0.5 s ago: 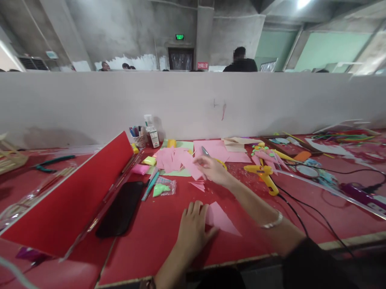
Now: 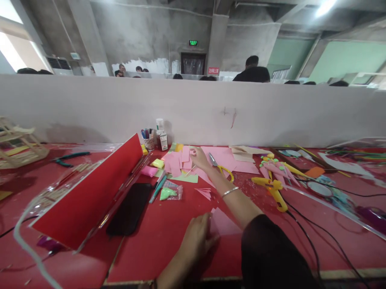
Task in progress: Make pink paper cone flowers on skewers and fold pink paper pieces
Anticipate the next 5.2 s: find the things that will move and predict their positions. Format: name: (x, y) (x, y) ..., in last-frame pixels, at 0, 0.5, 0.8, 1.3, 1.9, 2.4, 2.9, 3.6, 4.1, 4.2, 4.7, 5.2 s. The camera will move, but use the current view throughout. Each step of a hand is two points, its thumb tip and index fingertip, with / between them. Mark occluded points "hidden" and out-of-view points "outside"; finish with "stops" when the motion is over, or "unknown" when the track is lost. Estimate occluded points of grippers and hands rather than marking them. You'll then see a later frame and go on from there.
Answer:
pink folded paper square: (222, 222) (201, 212) (208, 221) (215, 240) (208, 227) (207, 227) (206, 228) (207, 223) (207, 222) (207, 223) (205, 225) (205, 226)
left hand: (213, 238)/(212, 216) (198, 229)/(204, 229) (209, 266)/(209, 233) (196, 246)/(209, 242) (194, 232)/(193, 238) (194, 230)/(191, 236) (191, 230)/(191, 231) (205, 247)/(210, 230) (224, 276)/(221, 233) (223, 276)/(220, 234) (199, 273)/(202, 234) (183, 279)/(187, 238)
right hand: (191, 155)/(187, 151) (213, 232)/(199, 222) (228, 236)/(214, 236) (231, 243)/(219, 242) (220, 227)/(225, 239) (219, 225)/(224, 235) (218, 224)/(222, 231) (216, 221)/(221, 230) (214, 220)/(220, 229) (215, 220)/(220, 229) (216, 220)/(221, 229) (215, 219)/(217, 220)

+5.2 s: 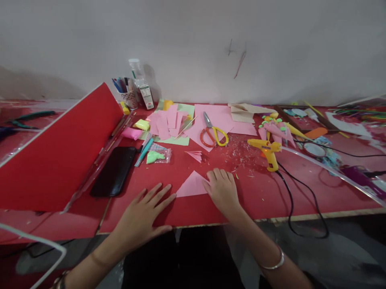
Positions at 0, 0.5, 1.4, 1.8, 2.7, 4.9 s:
left hand: (172, 226)/(177, 196) (171, 228)/(175, 197) (171, 224)/(174, 197) (176, 210)/(179, 187) (179, 202)/(186, 188) unknown
right hand: (205, 180)/(207, 180) (181, 218)/(182, 197) (227, 202)/(221, 191) (212, 196)/(211, 191) (199, 109)/(202, 105) unknown

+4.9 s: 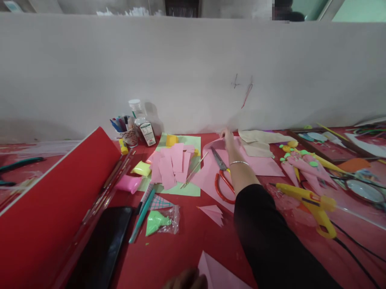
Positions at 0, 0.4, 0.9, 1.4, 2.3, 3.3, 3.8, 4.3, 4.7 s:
pink folded paper square: hidden hidden (218, 280) (220, 284) (209, 282) (211, 204) (206, 212) (209, 202) (202, 206)

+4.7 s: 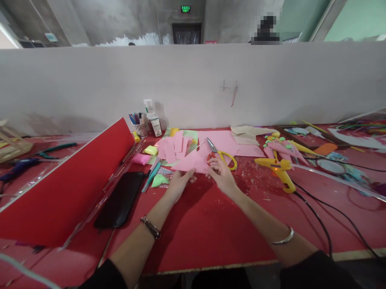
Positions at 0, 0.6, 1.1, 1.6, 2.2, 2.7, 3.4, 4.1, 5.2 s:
pink folded paper square: (194, 163) (192, 163) (198, 167) (201, 188) (203, 188) (191, 170) (200, 185) (205, 181) (201, 175)
left hand: (198, 168)/(194, 172) (193, 166)/(192, 178) (192, 166)/(192, 178) (197, 173)/(197, 176) (199, 175)/(196, 189) (177, 160)/(173, 175) (194, 173)/(197, 171) (193, 176)/(192, 179) (198, 174)/(201, 173)
right hand: (205, 168)/(209, 165) (204, 172)/(204, 169) (201, 177)/(199, 167) (204, 181)/(211, 187) (203, 179)/(206, 184) (215, 170)/(218, 174) (206, 171)/(208, 178) (208, 165)/(218, 176) unknown

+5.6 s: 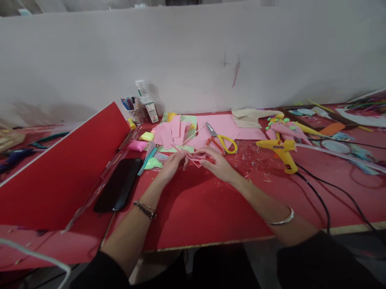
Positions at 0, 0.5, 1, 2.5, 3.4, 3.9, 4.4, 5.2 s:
pink folded paper square: (195, 158) (196, 158) (199, 152) (202, 167) (205, 175) (196, 163) (192, 149) (200, 169)
left hand: (186, 151)/(193, 158) (190, 159)/(192, 157) (183, 153)/(188, 149) (196, 161)/(194, 163) (201, 159)/(197, 170) (185, 151)/(179, 161) (174, 144)/(172, 156) (192, 163)/(191, 167)
right hand: (198, 160)/(194, 157) (206, 152)/(201, 145) (212, 146)/(210, 142) (203, 161)/(198, 161) (202, 164)/(205, 168) (212, 158)/(214, 161) (215, 143)/(215, 152) (200, 157)/(209, 165)

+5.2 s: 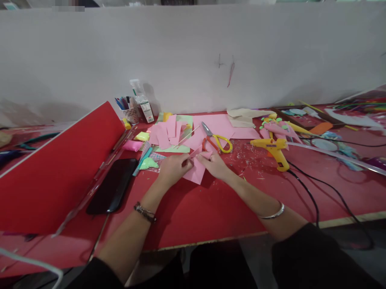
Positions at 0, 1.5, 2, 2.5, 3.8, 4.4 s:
pink folded paper square: (196, 169) (188, 149) (188, 150) (190, 146) (195, 148) (196, 153)
left hand: (188, 162)/(187, 167) (176, 150)/(179, 153) unknown
right hand: (196, 156)/(204, 164) (204, 152)/(200, 137) (205, 157)/(198, 149) (201, 150)/(204, 153) (194, 159)/(193, 155) (192, 162)/(193, 166)

